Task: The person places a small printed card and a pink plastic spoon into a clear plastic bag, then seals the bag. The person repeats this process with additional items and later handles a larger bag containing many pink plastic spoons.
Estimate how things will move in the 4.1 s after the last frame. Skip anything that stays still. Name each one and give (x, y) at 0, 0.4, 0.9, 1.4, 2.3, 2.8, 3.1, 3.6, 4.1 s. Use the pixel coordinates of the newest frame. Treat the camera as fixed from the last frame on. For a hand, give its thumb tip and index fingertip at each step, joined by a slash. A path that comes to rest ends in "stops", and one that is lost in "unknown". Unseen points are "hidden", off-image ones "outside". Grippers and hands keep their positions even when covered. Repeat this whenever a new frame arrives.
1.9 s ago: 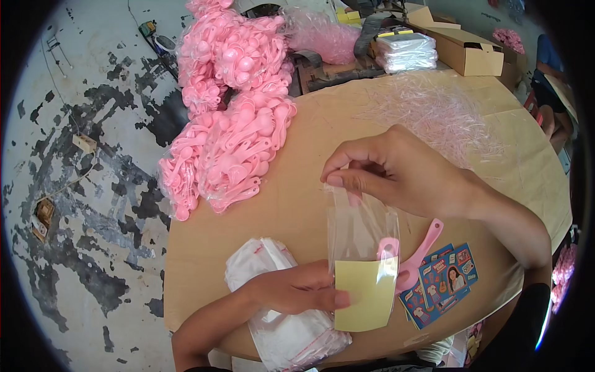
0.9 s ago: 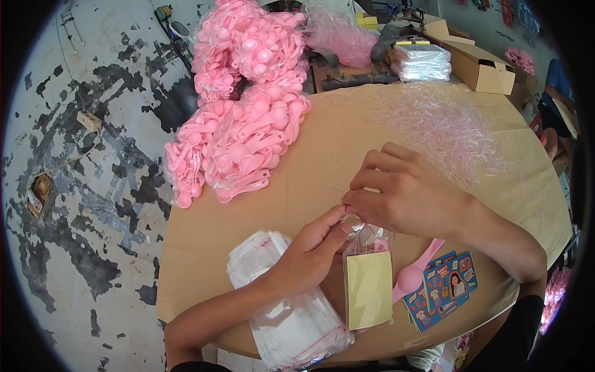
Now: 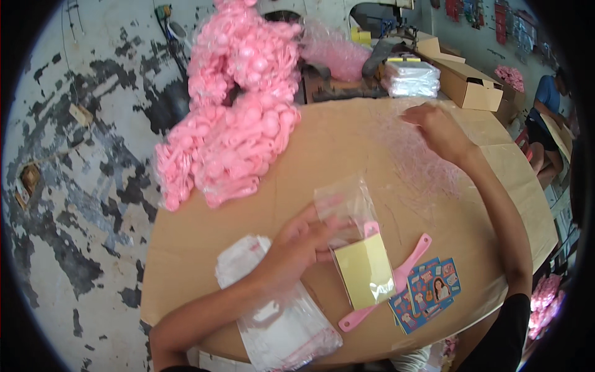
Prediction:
clear bag with yellow-backed card and pink spoon: (358, 253) (352, 237) (354, 228) (356, 252) (346, 252) (347, 255) (347, 256) (346, 256) (345, 251)
left hand: (331, 214)/(344, 201) (334, 213)/(353, 210) (340, 215)/(353, 204) (334, 217)/(351, 221) (335, 226)/(351, 218) (334, 225)/(350, 222) (319, 213)/(339, 231) (349, 234)/(338, 230) (334, 220)/(335, 213)
right hand: (413, 133)/(404, 125) (368, 243)/(358, 228) (368, 226)/(354, 194) (366, 233)/(356, 219) (380, 225)/(363, 220) (381, 228)/(367, 229) (381, 228)/(368, 231) (382, 226)/(369, 229) (376, 231)/(365, 228)

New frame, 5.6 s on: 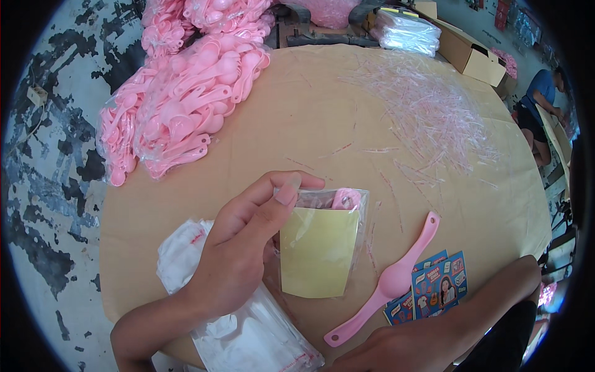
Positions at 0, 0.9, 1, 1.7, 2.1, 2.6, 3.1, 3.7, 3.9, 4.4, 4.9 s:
clear bag with yellow-backed card and pink spoon: (320, 244) (325, 249) (325, 250) (318, 253) (337, 238) (344, 266) (480, 285) hidden hidden hidden hidden
left hand: (286, 182)/(318, 183) (291, 188)/(325, 193) (291, 188)/(325, 192) (299, 189)/(327, 188) (300, 176)/(328, 155) (321, 189)/(341, 163) (305, 181)/(332, 170) (311, 182)/(339, 181) (309, 187)/(337, 193) (330, 200)/(354, 216) (337, 202)/(359, 224)
right hand: outside outside outside (349, 292)/(344, 260) (365, 209)/(355, 170) (386, 239)/(377, 197) (504, 222)/(497, 208) (534, 282)/(535, 270) (488, 303)/(485, 294) (437, 329)/(438, 324) (423, 319)/(425, 316)

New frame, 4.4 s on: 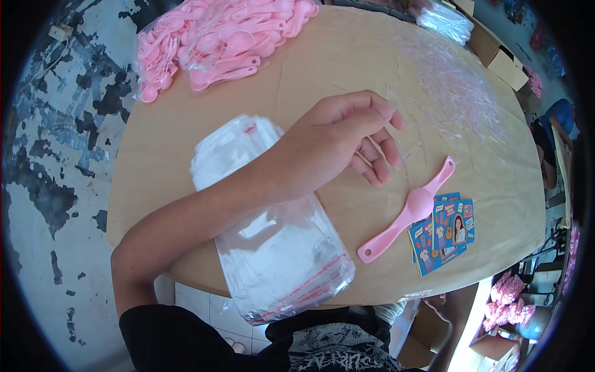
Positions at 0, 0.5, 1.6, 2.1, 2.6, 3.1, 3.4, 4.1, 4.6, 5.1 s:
empty clear plastic bag: hidden hidden hidden (279, 230) (278, 232) (277, 232) (284, 219) (359, 84) (294, 109) (321, 85)
left hand: (385, 101)/(394, 129) (389, 105)/(398, 137) (361, 65)/(387, 114) (339, 58)/(372, 114) (315, 41)/(358, 103) (306, 32)/(354, 100) (310, 26)/(353, 104) (397, 140)/(387, 88) (373, 108)/(369, 103) (376, 124)/(375, 130)
right hand: (429, 299)/(430, 295) (413, 294)/(415, 291) (449, 314)/(449, 309) (313, 246)/(358, 223) (321, 218)/(344, 229) (324, 215)/(346, 229) (351, 182)/(355, 198) (422, 93)/(395, 90) (379, 156)/(368, 162) (363, 185)/(358, 180)

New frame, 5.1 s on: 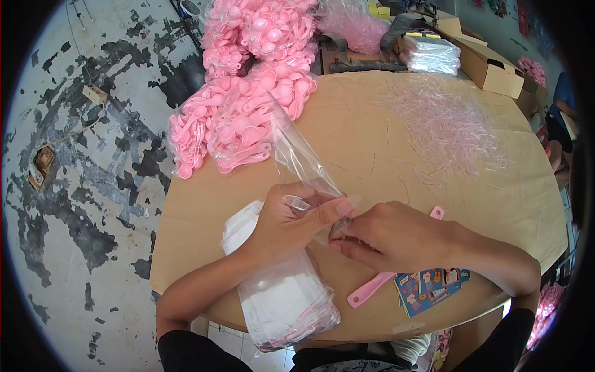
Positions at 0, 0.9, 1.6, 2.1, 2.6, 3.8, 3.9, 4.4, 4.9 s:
empty clear plastic bag: (307, 172) (315, 170) (324, 178) (332, 187) (331, 187) (307, 167) (314, 169) (312, 173) (326, 179)
blue printed card: (443, 279) (443, 279) (443, 279) (443, 264) (397, 217) (372, 198) (372, 196) (369, 202) (363, 217)
left hand: (343, 202)/(349, 204) (321, 163)/(338, 156) (327, 173)/(342, 179) (331, 178)/(344, 187) (329, 175)/(344, 186) (314, 162)/(319, 157) (322, 164)/(325, 156) (331, 174)/(331, 157) (341, 187)/(338, 168)
right hand: (345, 246)/(346, 241) (365, 231)/(375, 232) (442, 272)/(452, 246) (444, 255)/(445, 245) (404, 206)/(400, 197) (386, 206)/(379, 198) (385, 207)/(376, 199) (380, 209)/(371, 200) (378, 221)/(368, 220)

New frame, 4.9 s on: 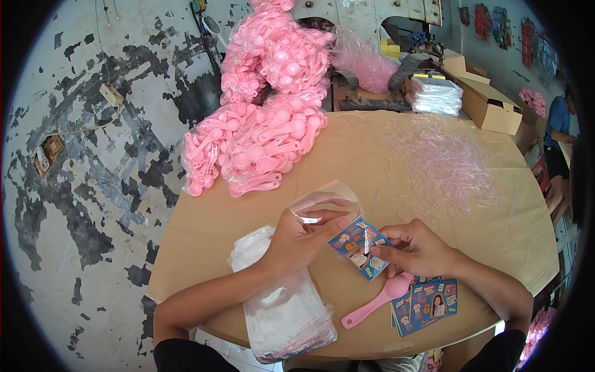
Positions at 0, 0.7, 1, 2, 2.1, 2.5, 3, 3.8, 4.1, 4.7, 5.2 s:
empty clear plastic bag: (332, 212) (337, 220) (335, 215) (335, 214) (331, 209) (328, 207) (328, 208) (336, 214) (341, 223) (336, 215) (350, 230)
blue printed card: (362, 247) (367, 251) (367, 240) (368, 239) (369, 236) (371, 229) (368, 233) (362, 243) (359, 251) (364, 244) (359, 261)
left hand: (345, 219)/(343, 203) (346, 222)/(346, 210) (349, 224)/(352, 209) (349, 224)/(355, 214) (344, 216)/(352, 209) (334, 206)/(352, 200) (333, 205)/(347, 203) (343, 214)/(353, 208) (351, 223)/(359, 217) (342, 212)/(351, 210) (356, 236)/(364, 229)
right hand: (375, 251)/(367, 250) (376, 254)/(369, 250) (376, 243)/(367, 244) (375, 248)/(364, 246) (377, 243)/(366, 241) (380, 236)/(368, 236) (376, 241)/(364, 239) (371, 249)/(362, 244) (369, 259)/(361, 254) (372, 248)/(364, 246) (368, 267)/(359, 260)

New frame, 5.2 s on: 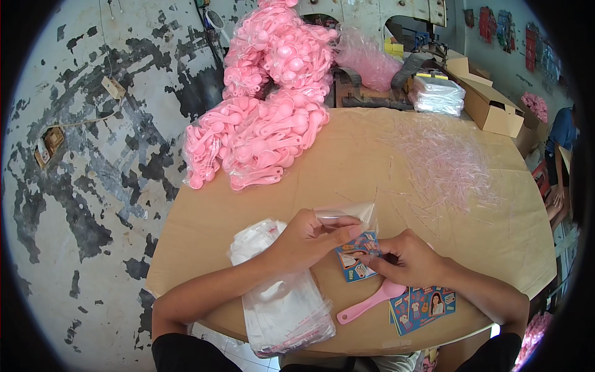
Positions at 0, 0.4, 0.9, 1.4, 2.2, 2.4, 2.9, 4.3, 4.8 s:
empty clear plastic bag: (351, 225) (351, 225) (349, 224) (353, 229) (341, 214) (337, 207) (335, 206) (345, 221) (352, 216)
blue printed card: (358, 256) (357, 256) (363, 252) (362, 258) (367, 245) (362, 245) (375, 230) (361, 244) (367, 232)
left hand: (357, 231)/(364, 224) (355, 229)/(362, 219) (358, 231)/(365, 230) (360, 240)/(367, 238) (351, 225)/(360, 218) (343, 209)/(354, 206) (342, 205)/(354, 203) (350, 216)/(360, 206) (356, 228)/(365, 207)
right hand: (367, 262)/(358, 255) (367, 262)/(359, 258) (369, 255)/(359, 246) (368, 263)/(360, 256) (368, 249)/(368, 234) (371, 241)/(368, 237) (382, 229)/(385, 230) (370, 245)/(371, 240) (377, 234)/(371, 224)

